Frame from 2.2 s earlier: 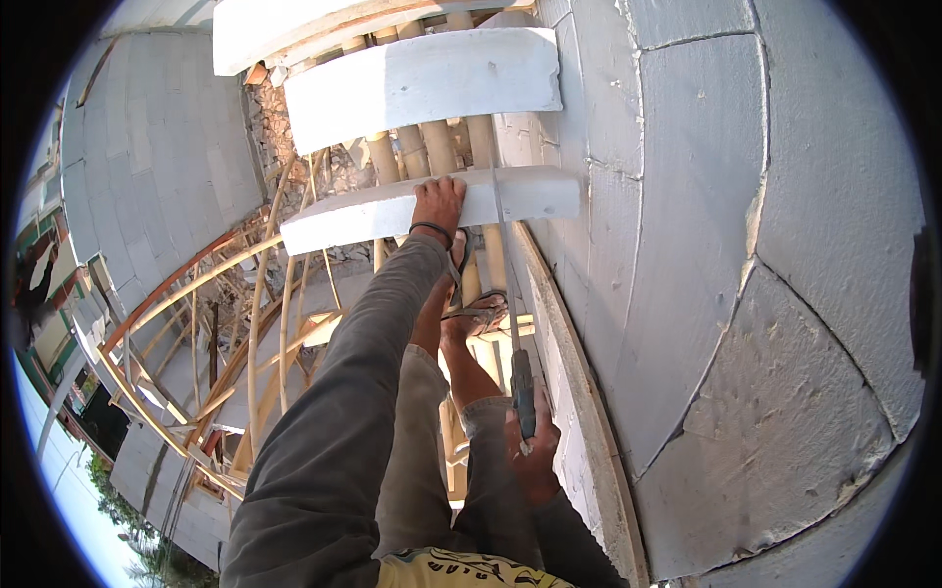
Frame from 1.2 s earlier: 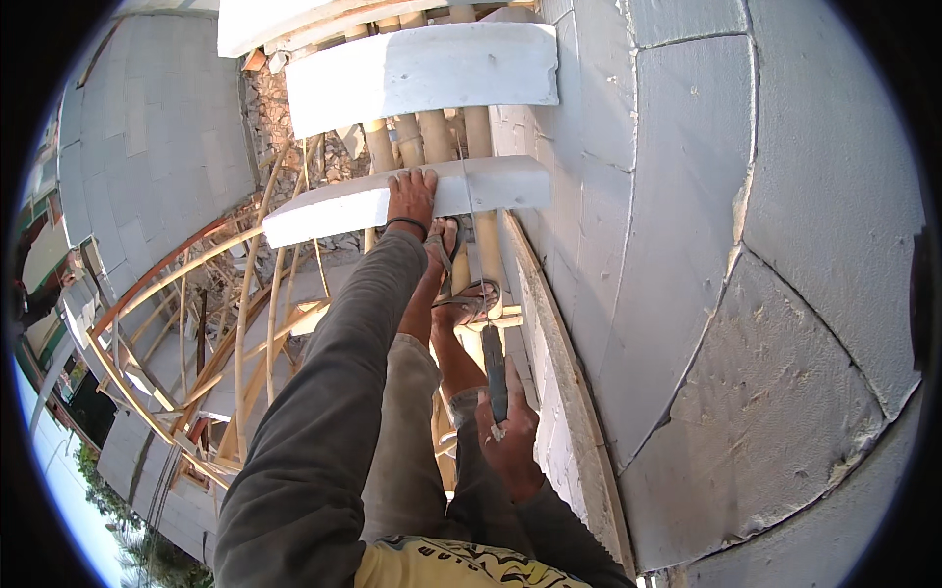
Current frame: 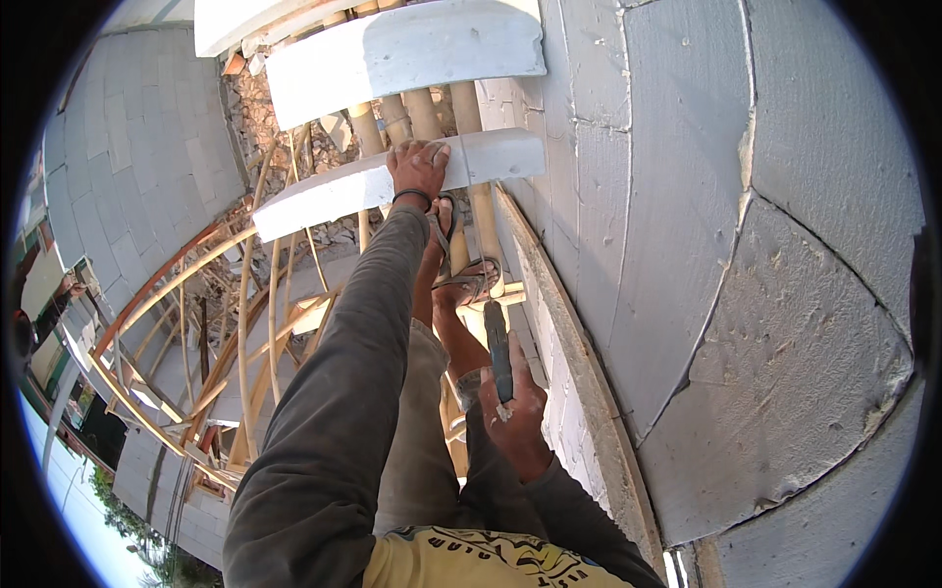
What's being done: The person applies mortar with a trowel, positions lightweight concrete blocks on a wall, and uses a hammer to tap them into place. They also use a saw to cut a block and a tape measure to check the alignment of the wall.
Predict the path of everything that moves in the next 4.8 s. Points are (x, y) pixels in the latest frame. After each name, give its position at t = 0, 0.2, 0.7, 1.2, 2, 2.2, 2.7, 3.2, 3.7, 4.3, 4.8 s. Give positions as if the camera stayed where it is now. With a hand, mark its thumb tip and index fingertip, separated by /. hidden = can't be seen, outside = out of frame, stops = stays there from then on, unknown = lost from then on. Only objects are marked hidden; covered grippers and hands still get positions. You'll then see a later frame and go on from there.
hand saw with dark handle: (487, 287) (483, 291) (500, 302) (563, 473) (611, 505) (599, 507) (592, 422) (681, 511) (533, 255) (566, 292) (561, 274)
white lightweight concrete block: (395, 176) (398, 175) (668, 533) stops
left hand: (446, 152)/(438, 145) (446, 151)/(439, 144) (439, 169)/(425, 137) (341, 267)/(320, 241) (596, 510)/(581, 496) (575, 503)/(570, 486) (499, 467)/(476, 486) outside (315, 259)/(239, 164) (415, 234)/(376, 156) (384, 213)/(354, 141)
right hand: (489, 375)/(515, 337) (488, 381)/(511, 342) (497, 388)/(529, 347) (540, 518)/(582, 467) (531, 579)/(529, 548) outside/(543, 547) (604, 559)/(639, 526) (664, 515)/(664, 519) (667, 511)/(676, 511) (686, 510)/(692, 525) (666, 486)/(673, 485)

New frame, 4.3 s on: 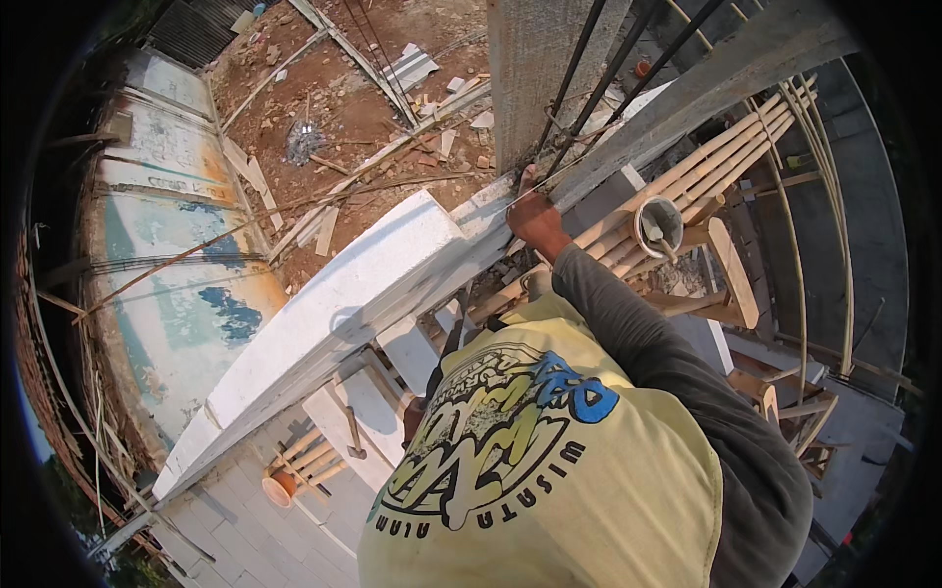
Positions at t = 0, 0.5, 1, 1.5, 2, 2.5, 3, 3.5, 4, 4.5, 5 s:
hand saw with dark handle: (453, 335) (450, 338) (444, 337) (438, 350) (446, 357) (451, 396) (448, 378) (430, 328) (432, 309) (425, 304) (426, 303)
left hand: (436, 400)/(429, 408) (435, 406)/(428, 412) (427, 409)/(420, 414) (427, 417)/(420, 420) (441, 417)/(433, 420) (444, 432)/(439, 441) (386, 452)/(385, 453) (364, 391)/(362, 393) (364, 368)/(363, 368) (358, 358)/(356, 360) (357, 358)/(354, 359)
right hand: (514, 196)/(530, 159) (517, 211)/(527, 180) (492, 243)/(501, 203) (493, 218)/(486, 179) (503, 232)/(488, 214) (528, 278)/(524, 272) (524, 278)/(519, 283) (525, 240)/(527, 239) (524, 222)/(527, 225) (522, 219)/(519, 220) (507, 231)/(506, 232)

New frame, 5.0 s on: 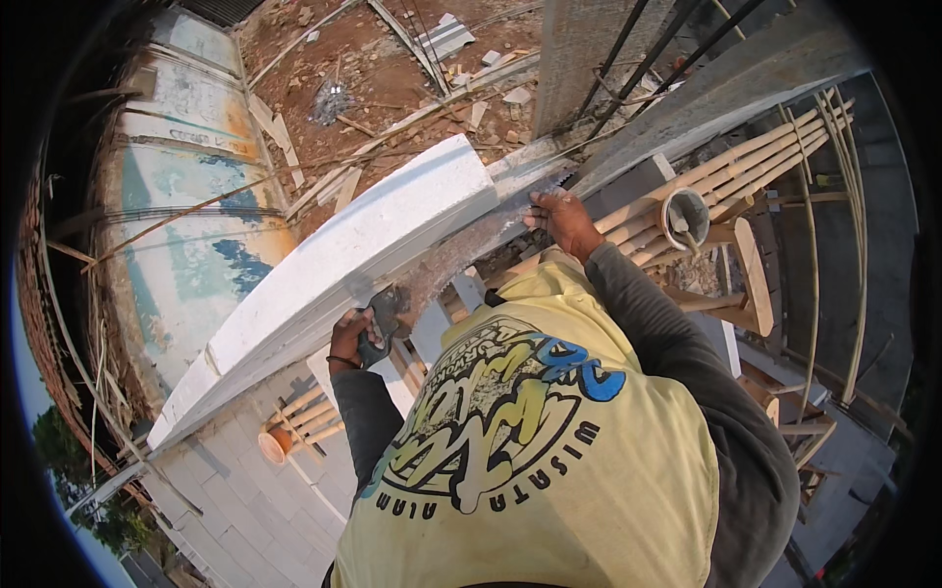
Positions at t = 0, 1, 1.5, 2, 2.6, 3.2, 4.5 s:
hand saw with dark handle: (446, 260) (446, 260) (445, 260) (441, 262) (447, 275) (452, 278) (448, 290)
left hand: (369, 312)/(365, 313) (365, 311)/(366, 317) (366, 312)/(366, 316) (368, 314)/(367, 317) (379, 328)/(378, 332) (381, 337)/(380, 341) (366, 343)/(364, 348)
right hand: (537, 195)/(536, 197) (499, 211)/(497, 212) (500, 213)/(496, 211) (499, 211)/(495, 211) (500, 212)/(493, 212) (501, 216)/(499, 218) (505, 236)/(501, 239)

